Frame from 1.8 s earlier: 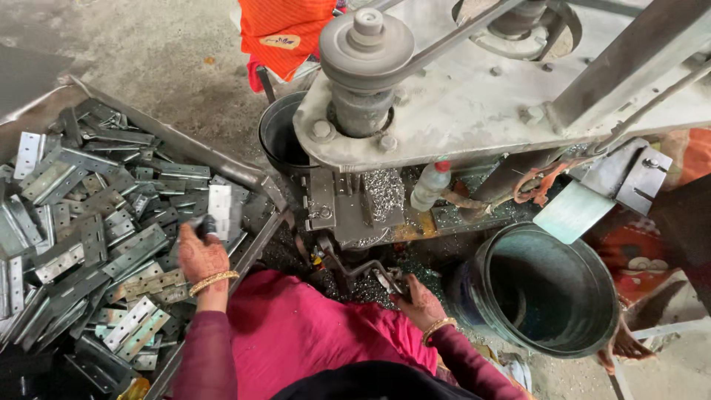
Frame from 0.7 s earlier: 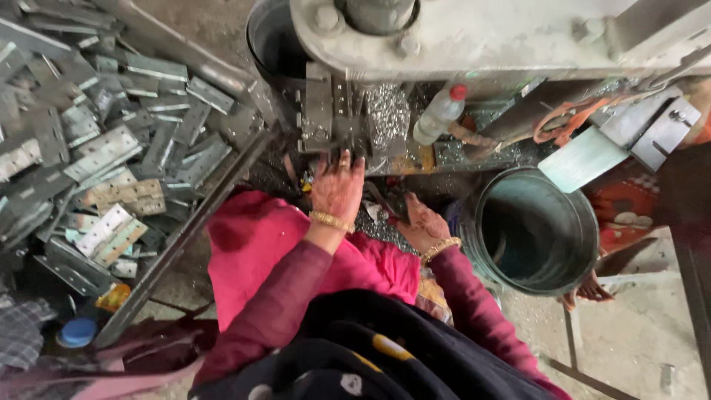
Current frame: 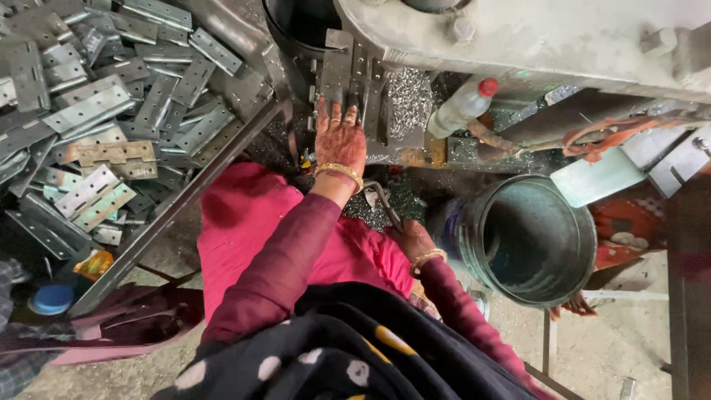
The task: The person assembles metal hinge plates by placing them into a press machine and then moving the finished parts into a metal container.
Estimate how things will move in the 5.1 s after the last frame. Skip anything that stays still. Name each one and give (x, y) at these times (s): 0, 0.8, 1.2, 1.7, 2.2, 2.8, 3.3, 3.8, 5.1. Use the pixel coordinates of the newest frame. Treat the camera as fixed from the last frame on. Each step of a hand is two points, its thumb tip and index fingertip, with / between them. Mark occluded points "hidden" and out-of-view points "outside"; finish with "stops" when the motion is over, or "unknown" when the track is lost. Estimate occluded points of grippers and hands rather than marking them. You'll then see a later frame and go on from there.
steel hinge plate: (363, 80) (357, 77) (356, 78) (409, 96) (374, 114) (370, 115) (369, 94) (372, 79) (372, 81)
bent metal machine lever: (381, 198) (381, 198) (378, 202) (396, 195) (390, 189) (386, 198) stops
left hand: (360, 128)/(356, 113) (359, 115)/(359, 103) (358, 110)/(356, 97) (384, 127)/(386, 116) (362, 144)/(360, 131) (365, 145)/(360, 129) (368, 124)/(367, 107) (366, 122)/(363, 118) (215, 99)/(206, 91)
right hand: (387, 228)/(396, 228) (388, 230)/(400, 231) (384, 234)/(398, 224) (401, 208)/(420, 195) (392, 213)/(411, 198) (392, 226)/(402, 232) (388, 227)/(401, 231) (393, 224)/(408, 226) (394, 233)/(409, 234)

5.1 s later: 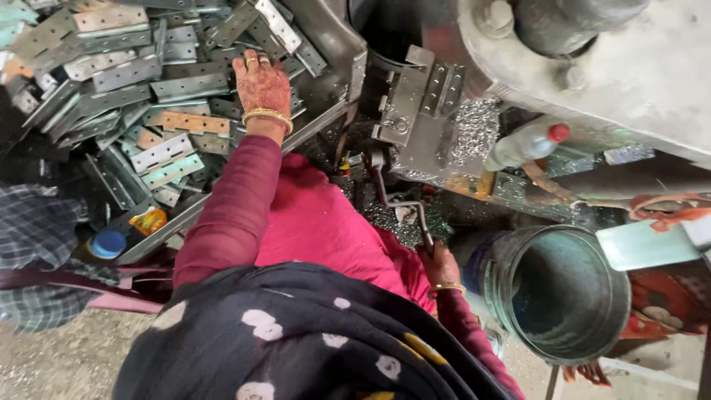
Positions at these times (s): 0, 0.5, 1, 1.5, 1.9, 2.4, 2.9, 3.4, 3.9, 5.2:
steel hinge plate: hidden (352, 134) (398, 183) (415, 143) (432, 137) (440, 117) (446, 92) (430, 146) (449, 143) (445, 139)
bent metal machine lever: (417, 208) (458, 206) (458, 206) (435, 209) (415, 227) (422, 220) (428, 208) (425, 221) (433, 228) (428, 212)
left hand: (277, 79)/(270, 69) (335, 144)/(338, 124) (389, 172)/(388, 161) (413, 163)/(408, 146) (416, 154)/(418, 140) (428, 143)/(425, 135) (426, 126)/(429, 112) (406, 185)/(411, 161) (435, 173)/(440, 155) (417, 169)/(408, 158)
right hand: (418, 247)/(432, 250) (374, 196)/(399, 153) (410, 195)/(411, 175) (433, 238)/(450, 215) (413, 254)/(425, 257) (419, 252)/(432, 257) (430, 247)/(441, 252) (446, 230)/(464, 217) (444, 237)/(453, 223) (425, 235)/(439, 223)

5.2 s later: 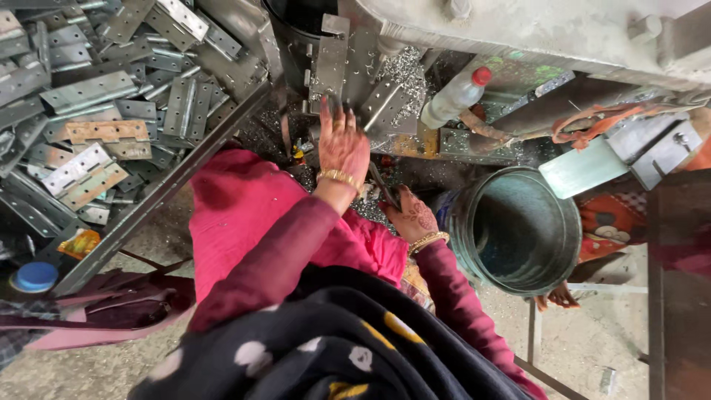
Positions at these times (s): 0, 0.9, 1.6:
steel hinge plate: (381, 108) (363, 103) (361, 93)
left hand: (360, 142)/(350, 133) (361, 121)/(351, 107) (356, 122)/(353, 112)
right hand: (381, 204)/(393, 191) (382, 208)/(396, 207) (380, 203)/(396, 205)

